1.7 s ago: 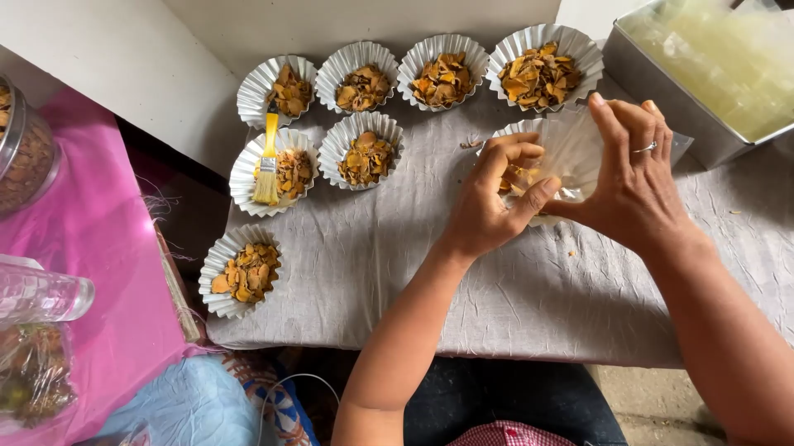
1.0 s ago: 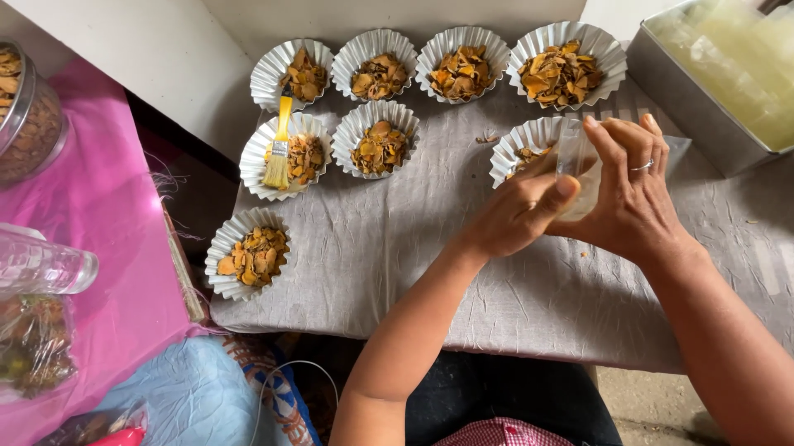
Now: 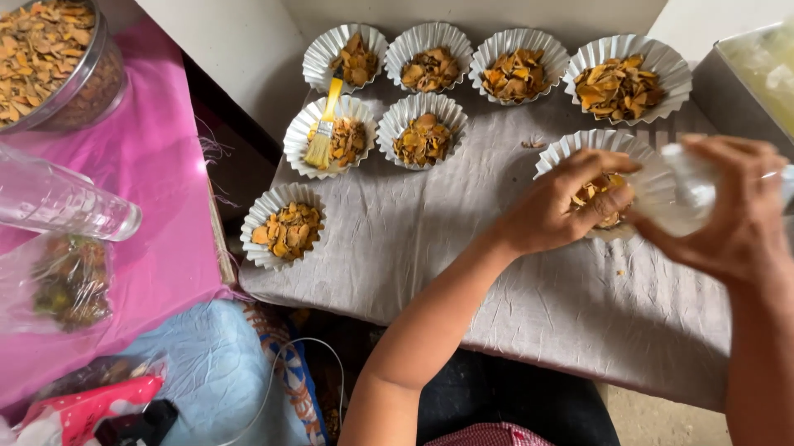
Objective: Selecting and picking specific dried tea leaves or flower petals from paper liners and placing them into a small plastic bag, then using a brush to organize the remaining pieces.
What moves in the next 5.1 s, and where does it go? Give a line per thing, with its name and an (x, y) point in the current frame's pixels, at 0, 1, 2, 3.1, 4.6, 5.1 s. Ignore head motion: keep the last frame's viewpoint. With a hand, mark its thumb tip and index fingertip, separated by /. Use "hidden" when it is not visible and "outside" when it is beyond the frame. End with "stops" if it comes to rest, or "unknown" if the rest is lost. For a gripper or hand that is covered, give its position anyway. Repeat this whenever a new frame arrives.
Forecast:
small clear plastic bag: (689, 188) (607, 193) (615, 191) (605, 193) (609, 198) (609, 199)
large fluted metal tin: (598, 180) (598, 180) (539, 207) stops
bunch of dried orange slices: (599, 198) (599, 198) (560, 211) (554, 196) (559, 198) (576, 189)
left hand: (623, 199)/(640, 175) (609, 230)/(603, 198) (562, 237)/(557, 186) (570, 195)/(567, 166) (565, 202)/(571, 164) (556, 196)/(581, 163)
right hand: (634, 211)/(699, 143) (578, 236)/(607, 153) (582, 250)/(602, 143) (558, 247)/(595, 149) (562, 250)/(599, 149) (563, 247)/(603, 147)

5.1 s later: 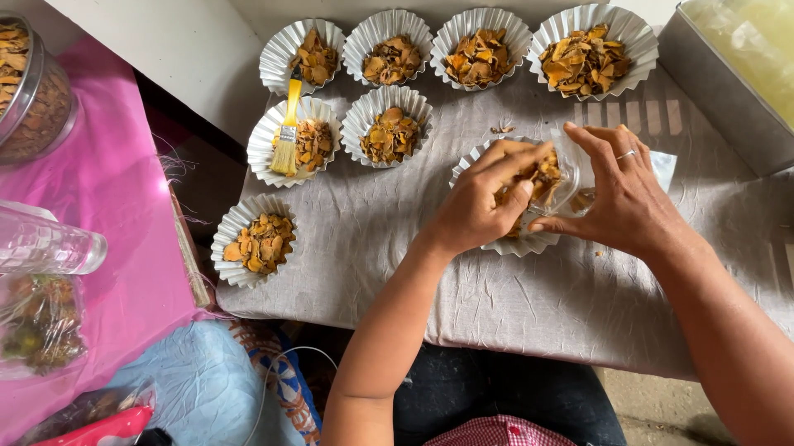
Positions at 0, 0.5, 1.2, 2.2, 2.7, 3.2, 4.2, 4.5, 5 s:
small clear plastic bag: (581, 181) (581, 182) (602, 169) (582, 179) (582, 173) (577, 174) (590, 167) (577, 175) (567, 180)
bunch of dried orange slices: (536, 181) (550, 188) (518, 209) (545, 180) (552, 173) (562, 186) (578, 182) (568, 188) (538, 181)
left hand: (525, 184)/(546, 147) (524, 189)/(549, 156) (519, 220)/(527, 183) (547, 185)/(555, 147) (554, 186)/(561, 150) (564, 212)/(544, 172) (519, 241)/(517, 182) (487, 207)/(505, 201) (532, 191)/(536, 167)
right hand: (539, 234)/(569, 127) (554, 238)/(576, 128) (572, 220)/(607, 113) (545, 229)/(565, 123) (546, 227)/(577, 119) (545, 226)/(574, 121) (558, 216)/(590, 111) (551, 222)/(573, 119) (541, 232)/(560, 131)

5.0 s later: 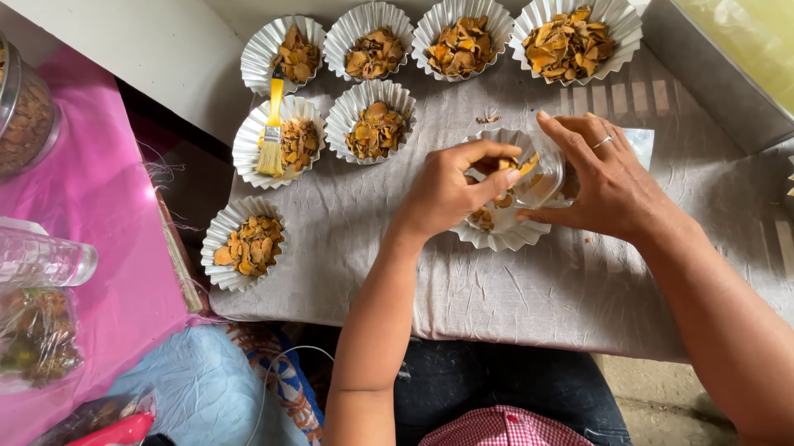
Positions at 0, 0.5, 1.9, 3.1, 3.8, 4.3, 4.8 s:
small clear plastic bag: (552, 167) (554, 167) (563, 159) (566, 157) (558, 164) stops
large fluted metal tin: (496, 190) (496, 190) (496, 190) (487, 192) (479, 188) stops
bunch of dried orange slices: (521, 170) (537, 175) (559, 159) (558, 157) (549, 167) stops
left hand: (515, 180)/(520, 156) (517, 175)/(542, 153) (475, 205)/(485, 213) (471, 222)/(485, 233) (458, 208)/(473, 208) (486, 163)/(491, 154) (483, 164)/(489, 143)
right hand: (529, 220)/(542, 118) (530, 221)/(550, 111) (539, 208)/(561, 105) (540, 205)/(568, 98) (536, 211)/(557, 107) (530, 218)/(550, 114) (532, 218)/(554, 111)

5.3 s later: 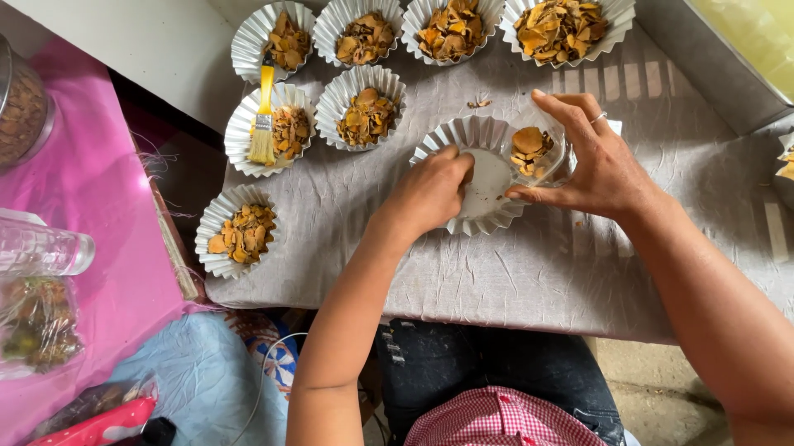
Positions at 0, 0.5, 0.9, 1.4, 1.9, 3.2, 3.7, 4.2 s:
small clear plastic bag: (538, 149) (553, 153) (550, 161) (576, 168) (569, 200) hidden hidden hidden
fluted tin of brown slices: (787, 164) (787, 164) (787, 164) (787, 164) (787, 164) outside (770, 176) (337, 227)
bunch of dried orange slices: (530, 150) (537, 149) (555, 164) (580, 185) (569, 215) hidden hidden hidden
left hand: (448, 188)/(466, 177) (539, 180)/(521, 144) (564, 202)/(555, 193) (554, 212)/(564, 205) (558, 203)/(546, 170) (760, 170)/outside (736, 204)/(729, 206) (337, 278)/(343, 276)
right hand: (518, 201)/(537, 93) (523, 190)/(549, 95) (546, 172)/(543, 107) (543, 224)/(578, 79) (580, 167)/(574, 162) unknown

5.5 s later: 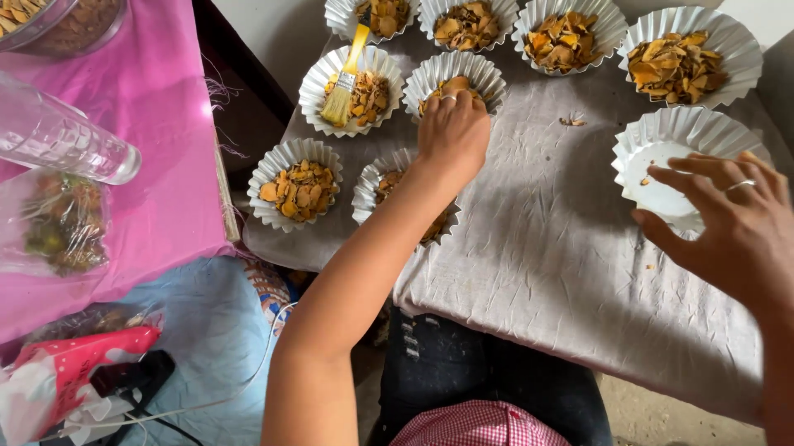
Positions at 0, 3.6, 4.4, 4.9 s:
fluted tin of orange slices: (455, 89) (559, 135) stops
yellow-handled brush: (347, 74) (347, 74) outside (464, 90)
left hand: (464, 146)/(471, 127) (414, 101)/(419, 97) outside (491, 81)/(470, 75)

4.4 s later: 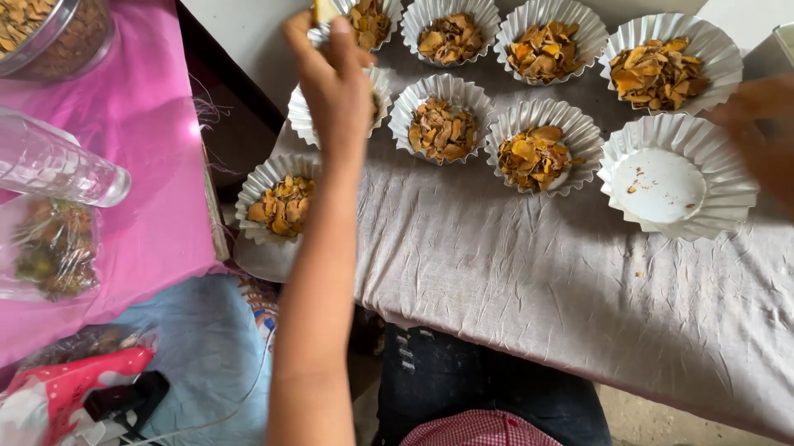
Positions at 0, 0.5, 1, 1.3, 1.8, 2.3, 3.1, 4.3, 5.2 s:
yellow-handled brush: (323, 22) (447, 108) (479, 126) (467, 124) (465, 131) (470, 130) (469, 127) (463, 118) (474, 122)
dried orange slice: hidden (545, 124) (612, 120) (658, 203) (658, 203) (658, 203) (658, 203) hidden hidden
dried orange slice: hidden hidden hidden hidden (544, 133) (593, 119) (669, 165) hidden hidden
left hand: (337, 22)/(329, 17) (473, 101)/(453, 92) (508, 125)/(503, 115) (497, 120)/(489, 111) (495, 127)/(487, 117) (505, 127)/(501, 118) (500, 116)/(491, 107) (499, 111)/(492, 102) (506, 100)/(499, 91)
right hand: (717, 110)/(715, 110) (551, 124)/(545, 128) (622, 125)/(615, 127) (622, 154)/(630, 133) (549, 136)/(546, 125) (605, 123)/(591, 124) (528, 155)/(530, 145) (676, 146)/(678, 136) (546, 132)/(545, 126)

